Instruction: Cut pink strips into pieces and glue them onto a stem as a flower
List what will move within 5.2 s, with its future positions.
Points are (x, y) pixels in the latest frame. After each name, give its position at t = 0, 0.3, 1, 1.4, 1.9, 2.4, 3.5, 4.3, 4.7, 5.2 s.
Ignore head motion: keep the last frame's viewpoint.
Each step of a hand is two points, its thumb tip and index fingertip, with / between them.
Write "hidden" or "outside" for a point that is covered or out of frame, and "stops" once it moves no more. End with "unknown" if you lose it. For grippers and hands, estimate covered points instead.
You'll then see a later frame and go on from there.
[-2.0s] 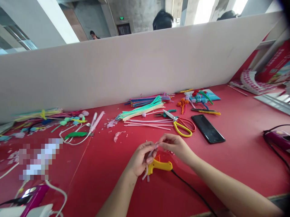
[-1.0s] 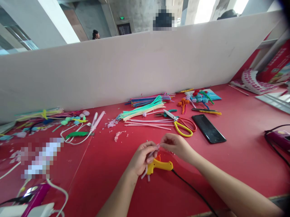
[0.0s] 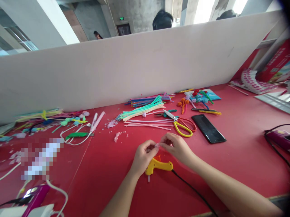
pink pipe-cleaner flower stem: (152, 150) (152, 150) (152, 149) (152, 149) (152, 149) (143, 153) (142, 155) (142, 155) (142, 156) (139, 152)
yellow hot glue gun: (157, 165) (157, 165) (157, 165) (157, 165) (157, 165) (151, 163) (167, 138) (167, 138) (167, 138) (159, 144)
left hand: (158, 147)/(158, 150) (159, 147)/(158, 151) (159, 147)/(159, 150) (159, 147)/(159, 151) (159, 146)/(159, 151) (145, 139)/(147, 144) (142, 138)/(143, 143) (142, 139)/(144, 142) (142, 138)/(144, 142) (139, 136)/(141, 140)
right hand: (161, 144)/(163, 146) (162, 145)/(163, 146) (163, 145)/(163, 147) (162, 146)/(162, 147) (162, 146)/(162, 147) (154, 171)/(156, 157) (167, 140)/(167, 151) (166, 139)/(171, 153) (166, 140)/(172, 152) (161, 152)/(163, 150)

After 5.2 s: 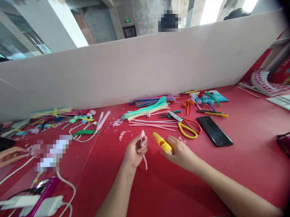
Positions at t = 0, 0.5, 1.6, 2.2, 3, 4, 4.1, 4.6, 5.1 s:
pink pipe-cleaner flower stem: (143, 151) (148, 154) (150, 156) (151, 159) (155, 160) stops
yellow hot glue gun: (163, 144) (163, 164) stops
left hand: (143, 135)/(145, 139) (150, 139)/(153, 144) (153, 141)/(155, 147) (155, 143)/(158, 148) (160, 146)/(163, 152) (161, 147)/(162, 152) (161, 147)/(162, 152) stops
right hand: (164, 152)/(166, 150) (170, 142)/(171, 143) (179, 148)/(176, 151) (172, 145)/(166, 143) (167, 143)/(165, 145) (165, 145)/(166, 146) (165, 144)/(166, 146) (167, 146)/(166, 146) (167, 147)/(165, 145)

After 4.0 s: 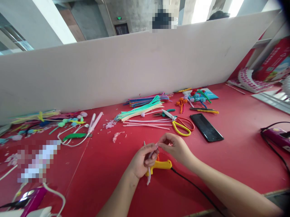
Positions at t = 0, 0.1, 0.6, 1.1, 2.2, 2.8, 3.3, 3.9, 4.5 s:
pink pipe-cleaner flower stem: (150, 160) (150, 160) (149, 160) (149, 159) (148, 159) (150, 153) (151, 152) (153, 149) (152, 148)

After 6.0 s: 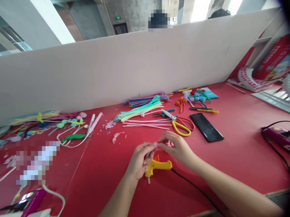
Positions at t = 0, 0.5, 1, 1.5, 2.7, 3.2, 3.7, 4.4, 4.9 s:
pink pipe-cleaner flower stem: (150, 152) (150, 153) (150, 154) (148, 159) (153, 149) (154, 149) (155, 148) (144, 159) (142, 159)
left hand: (154, 146)/(155, 152) (154, 146)/(156, 151) (154, 147)/(156, 153) (155, 149)/(157, 155) (155, 145)/(157, 144) (154, 145)/(155, 148) (156, 146)/(156, 149) (151, 145)/(151, 146) (143, 141)/(143, 142)
right hand: (161, 145)/(160, 145) (160, 145)/(161, 147) (161, 145)/(160, 147) (161, 149)/(160, 150) (161, 145)/(160, 147) (161, 146)/(161, 147) (161, 146)/(161, 148) (160, 148)/(161, 149) (161, 168)/(156, 162)

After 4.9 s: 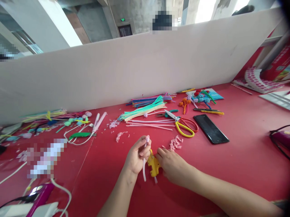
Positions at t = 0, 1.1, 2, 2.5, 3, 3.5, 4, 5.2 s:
yellow hot glue gun: (154, 163) (168, 142) (168, 142) (168, 142) (164, 144) (158, 164) stops
left hand: (146, 140)/(146, 141) (145, 138)/(147, 141) (145, 138)/(147, 141) (146, 138)/(147, 140) (144, 138)/(145, 138) (147, 139)/(148, 140) (148, 140)/(150, 141) (157, 146)/(157, 146)
right hand: (164, 168)/(158, 162) (164, 148)/(169, 152) (164, 147)/(167, 152) (164, 147)/(169, 152) (162, 149)/(167, 150) (167, 146)/(165, 144) (164, 147)/(164, 147) (163, 145)/(163, 147)

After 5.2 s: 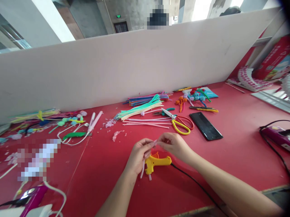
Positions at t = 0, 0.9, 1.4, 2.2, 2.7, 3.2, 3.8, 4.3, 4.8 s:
pink pipe-cleaner flower stem: (145, 159) (144, 159) (145, 159) (139, 156) (136, 152) (139, 155) stops
yellow hot glue gun: (155, 162) (155, 162) (155, 162) (151, 162) (165, 136) (165, 139) stops
left hand: (154, 144)/(154, 144) (156, 145)/(155, 145) (156, 147)/(155, 145) (142, 138)/(142, 139) (138, 136)/(137, 137) (142, 138)/(142, 139) stops
right hand: (159, 143)/(159, 145) (160, 144)/(160, 145) (160, 145)/(160, 146) (160, 168)/(155, 156) (162, 144)/(164, 144) (162, 144)/(164, 152) (161, 144)/(164, 152) (161, 144)/(163, 151) (161, 145)/(165, 152)

